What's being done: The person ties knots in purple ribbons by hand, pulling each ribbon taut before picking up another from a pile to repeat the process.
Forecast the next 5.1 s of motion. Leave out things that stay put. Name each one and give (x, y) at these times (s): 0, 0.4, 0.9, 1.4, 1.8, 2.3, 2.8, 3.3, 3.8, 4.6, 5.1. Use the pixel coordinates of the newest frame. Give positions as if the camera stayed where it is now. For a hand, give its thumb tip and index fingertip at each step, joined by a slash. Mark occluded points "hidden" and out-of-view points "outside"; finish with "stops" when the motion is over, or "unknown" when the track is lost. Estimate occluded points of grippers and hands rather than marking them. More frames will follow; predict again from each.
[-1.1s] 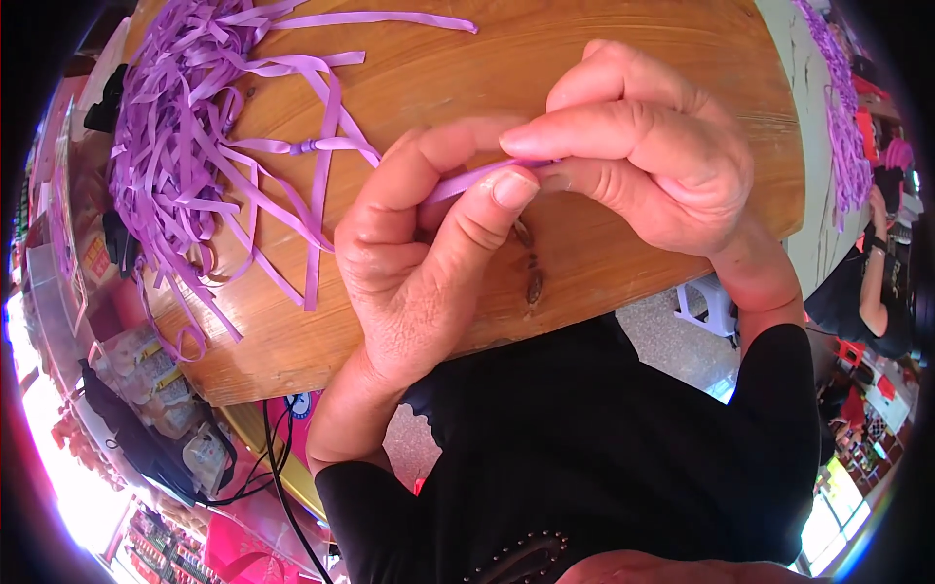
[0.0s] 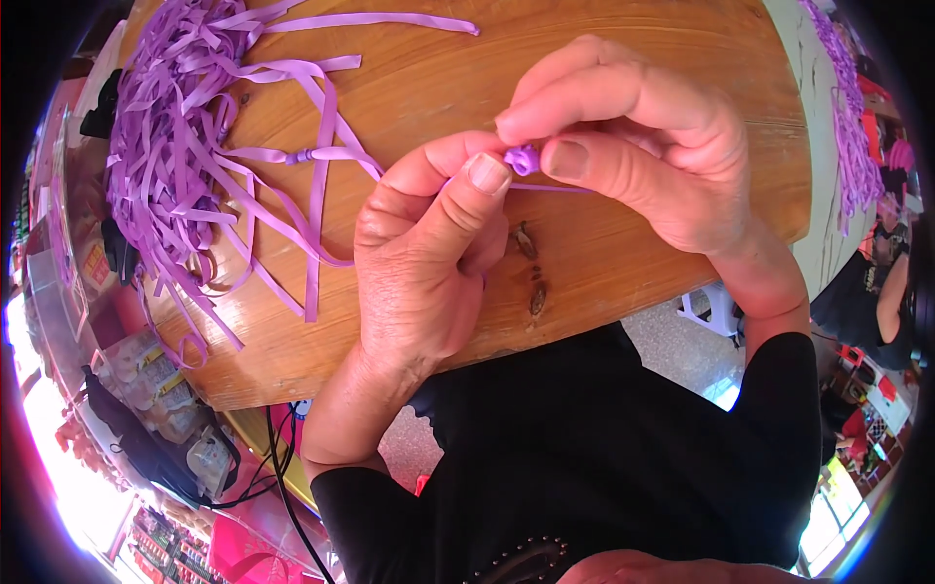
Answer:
purple ribbon with plastic clasp: (520, 159) (514, 154) (515, 156) (523, 164) (523, 169) (521, 179) (527, 170) (524, 176) (538, 200) (535, 176) (554, 188)
left hand: (476, 161)/(504, 136) (507, 189)/(495, 146) (493, 180)/(488, 140) (504, 194)/(497, 159) (505, 200)/(495, 171) (510, 208)/(499, 183) (503, 187)/(497, 166) (508, 189)/(499, 166) (514, 214)/(509, 186) (507, 208)/(505, 177) (527, 208)/(528, 175)
right hand: (565, 163)/(528, 124) (560, 161)/(527, 125) (569, 157)/(542, 124) (553, 162)/(538, 134) (552, 173)/(542, 141) (549, 181)/(537, 149) (558, 177)/(534, 137) (552, 179)/(531, 145) (562, 206)/(544, 163) (562, 186)/(545, 143) (581, 194)/(571, 148)

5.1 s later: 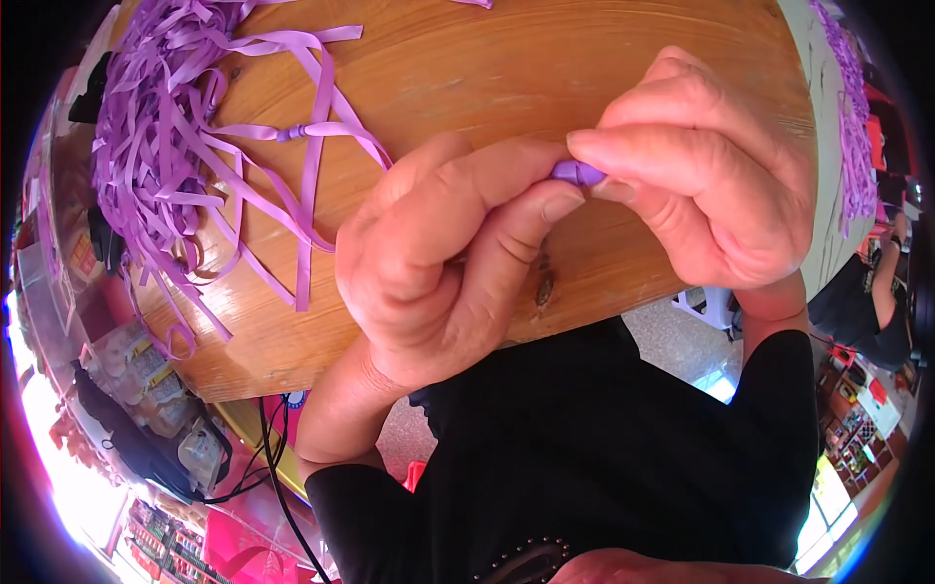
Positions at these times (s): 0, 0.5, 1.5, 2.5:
purple ribbon with plastic clasp: (576, 172) (576, 192) (559, 162) (563, 171)
left hand: (544, 192)/(547, 157) (538, 207)/(545, 169) (517, 177)/(516, 148) (553, 186)/(547, 157)
right hand: (603, 180)/(600, 129) (601, 200)/(603, 153) (574, 178)/(561, 112) (599, 177)/(591, 135)

